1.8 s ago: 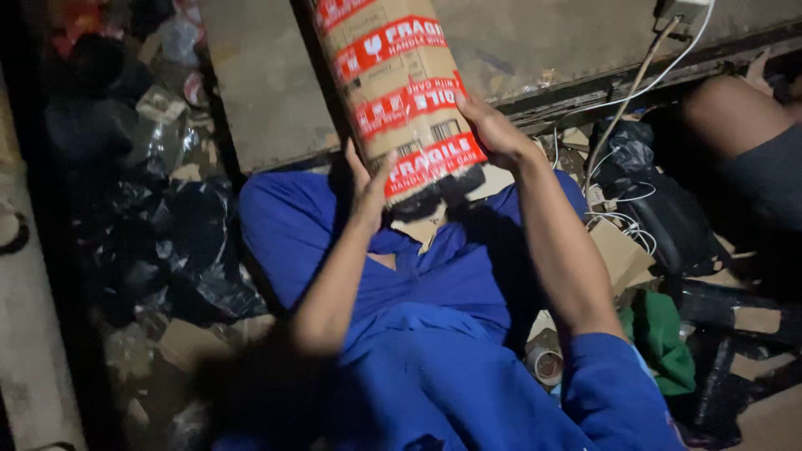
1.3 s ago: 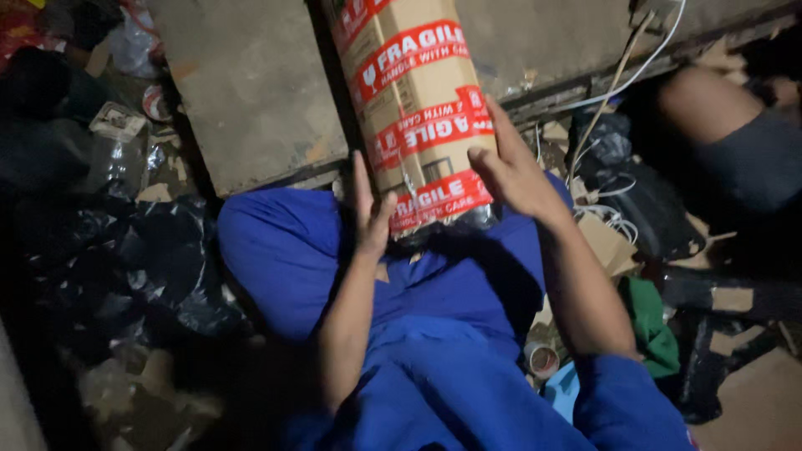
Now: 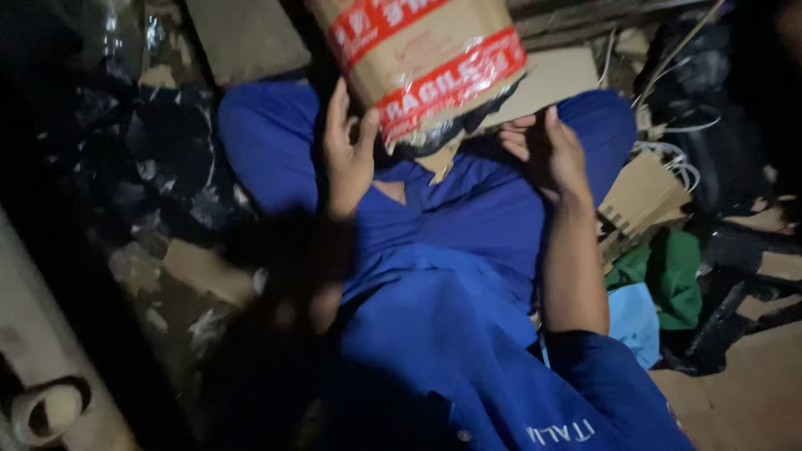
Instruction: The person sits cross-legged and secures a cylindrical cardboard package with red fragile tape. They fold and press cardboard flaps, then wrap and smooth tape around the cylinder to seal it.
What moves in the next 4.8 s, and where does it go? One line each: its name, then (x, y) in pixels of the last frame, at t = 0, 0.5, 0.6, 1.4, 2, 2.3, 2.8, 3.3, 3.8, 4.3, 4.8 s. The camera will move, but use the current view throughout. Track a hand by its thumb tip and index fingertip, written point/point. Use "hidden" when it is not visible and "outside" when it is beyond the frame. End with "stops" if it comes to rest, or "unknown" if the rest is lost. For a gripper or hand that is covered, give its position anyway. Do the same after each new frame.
cylindrical cardboard package with red fragile tape: (414, 50) (432, 59) (433, 54) (432, 61) (429, 58) (431, 48) (462, 11) (446, 29) (447, 27) (459, 26) (454, 0)
left hand: (377, 117)/(343, 79) (409, 159)/(407, 143) (412, 165)/(408, 144) (437, 169)/(437, 158) (429, 150)/(435, 117) (439, 149)/(443, 111) (487, 120)/(501, 94) (468, 155)/(466, 105) (461, 147)/(461, 109) (475, 146)/(499, 87) (469, 146)/(505, 120)
right hand: (552, 112)/(518, 124) (481, 170)/(478, 158) (476, 155)/(475, 134) (458, 150)/(464, 138) (459, 153)/(464, 147) (480, 154)/(480, 151) (494, 141)/(520, 126) (492, 139)/(506, 134) (492, 144)/(507, 138) (483, 135)/(506, 110) (548, 153)/(550, 149)

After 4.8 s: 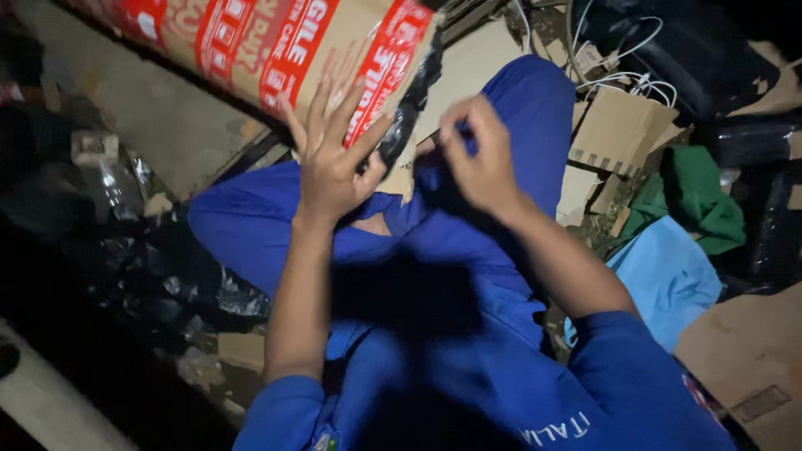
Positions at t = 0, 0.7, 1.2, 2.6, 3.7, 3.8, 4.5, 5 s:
cylindrical cardboard package with red fragile tape: (282, 48) outside (305, 19) (493, 143) (457, 154) (434, 149) (266, 69) (261, 64)
left hand: (373, 157)/(386, 122) (365, 161)/(374, 140) (360, 128)/(311, 116) (350, 210)/(316, 125) (271, 190)/(250, 122) (218, 186)/(211, 123) (66, 34)/(35, 28) (198, 55)/(147, 22)
right hand: (445, 132)/(446, 126) (444, 58)/(455, 20) (486, 67)/(488, 27) (631, 154)/(596, 124) (640, 146)/(608, 107) (634, 139)/(602, 99) (468, 129)/(452, 93) (373, 136)/(393, 105)

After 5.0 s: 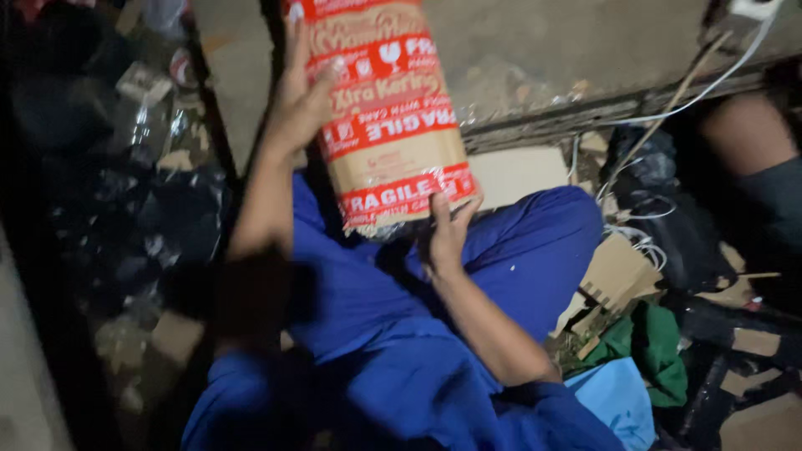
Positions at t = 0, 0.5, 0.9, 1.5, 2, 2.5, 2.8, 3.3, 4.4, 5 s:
cylindrical cardboard package with red fragile tape: (382, 94) (382, 113) (381, 120) (399, 104) (386, 120) (360, 141) (354, 152) (346, 148) (310, 81) (375, 70)
left hand: (336, 64)/(303, 18) (349, 220)/(356, 193) (373, 218)/(357, 173) (378, 197)/(372, 170) (389, 228)/(424, 223) (375, 255)/(399, 230) (365, 275)/(365, 228) (385, 258)/(340, 232) (325, 191)/(364, 164) (470, 170)/(487, 165)
right hand: (446, 192)/(467, 173) (474, 219)/(466, 209) (483, 216)/(469, 203) (485, 187)/(473, 162) (418, 294)/(453, 235) (402, 312)/(398, 293) (445, 286)/(455, 188) (437, 262)/(432, 188) (391, 160)/(406, 89) (545, 193)/(530, 193)

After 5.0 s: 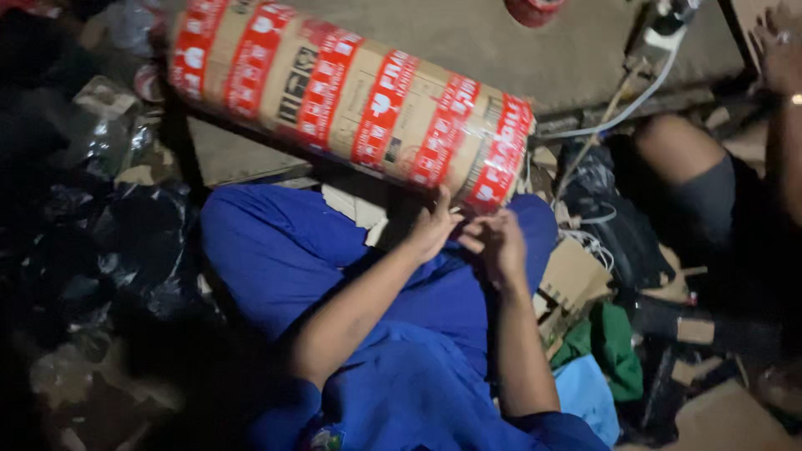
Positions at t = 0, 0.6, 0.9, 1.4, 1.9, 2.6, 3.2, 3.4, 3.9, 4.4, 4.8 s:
cylindrical cardboard package with red fragile tape: (351, 103) (377, 104) (379, 108) (388, 106) (351, 100) (286, 117) (300, 103) (291, 110) stops
roll of red fragile tape: (533, 8) (533, 8) (533, 8) (533, 8) (533, 8) (533, 8) (553, 33) (493, 155) (449, 230) (376, 211) (402, 223)
left hand: (441, 191)/(455, 190) (459, 199)/(476, 189) (460, 200)/(481, 191) (265, 138)/(281, 147) (180, 43)/(194, 37) (112, 178)/(121, 161) (116, 156)/(89, 155) (199, 188)/(195, 190) (359, 212)/(376, 186) (371, 238)/(353, 198) (380, 251)/(377, 208)
right hand: (509, 211)/(496, 213) (505, 218)/(495, 225) (562, 227)/(558, 235) (542, 169)/(548, 139) (502, 125)/(514, 91) outside (544, 86)/(555, 65) (524, 193)/(520, 150) (505, 240)/(464, 200) (465, 283)/(451, 280) (454, 247)/(467, 200)

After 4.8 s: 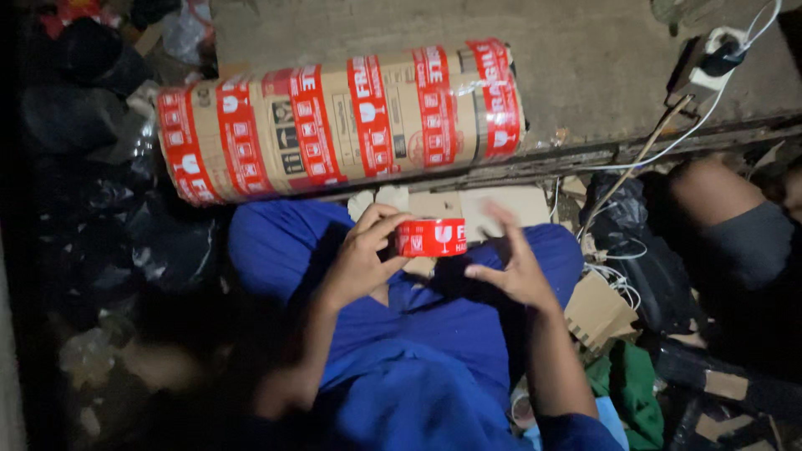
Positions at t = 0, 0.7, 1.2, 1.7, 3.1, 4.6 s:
roll of red fragile tape: (431, 237) (440, 252) (439, 249) (432, 246) (536, 138) (407, 170)
left hand: (409, 261)/(410, 219) (427, 259)/(433, 245) (425, 264)/(426, 252) (418, 256)/(409, 230) (517, 174)/(517, 128) (393, 154)/(390, 148)
right hand: (480, 263)/(496, 218) (476, 227)/(479, 214) (451, 204)/(443, 209) (441, 257)/(434, 236) (507, 171)/(522, 153) (397, 198)/(401, 168)

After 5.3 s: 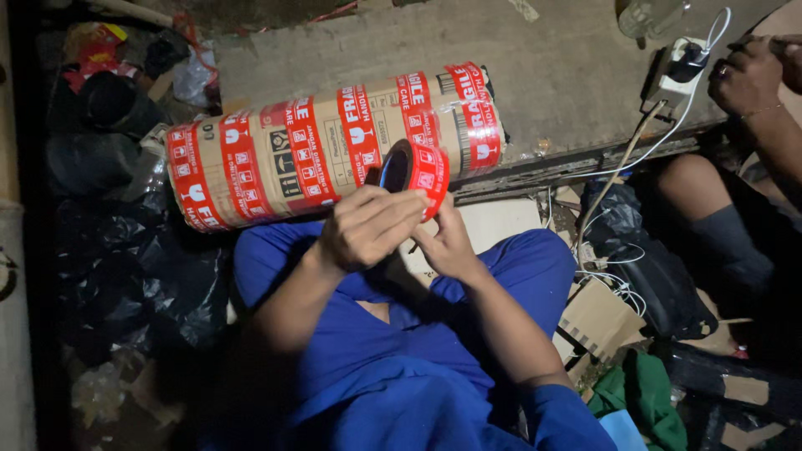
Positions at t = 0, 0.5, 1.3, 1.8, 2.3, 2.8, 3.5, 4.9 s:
roll of red fragile tape: (415, 179) (432, 197) (520, 150) (527, 148) (515, 146) (528, 142) (498, 183) (467, 197)
left hand: (411, 228)/(419, 212) (419, 190)/(420, 183) (463, 25)/(449, 28) (456, 37)/(446, 10) (507, 48)/(478, 68) (507, 60)/(499, 68) (519, 46)/(473, 44) (298, 239)/(266, 216)
right hand: (407, 226)/(410, 200) (417, 231)/(433, 200) (516, 142)/(514, 145) (527, 137)/(522, 144) (518, 144)/(513, 146) (536, 132)/(529, 128) (514, 168)/(500, 174) (436, 108)/(463, 56)

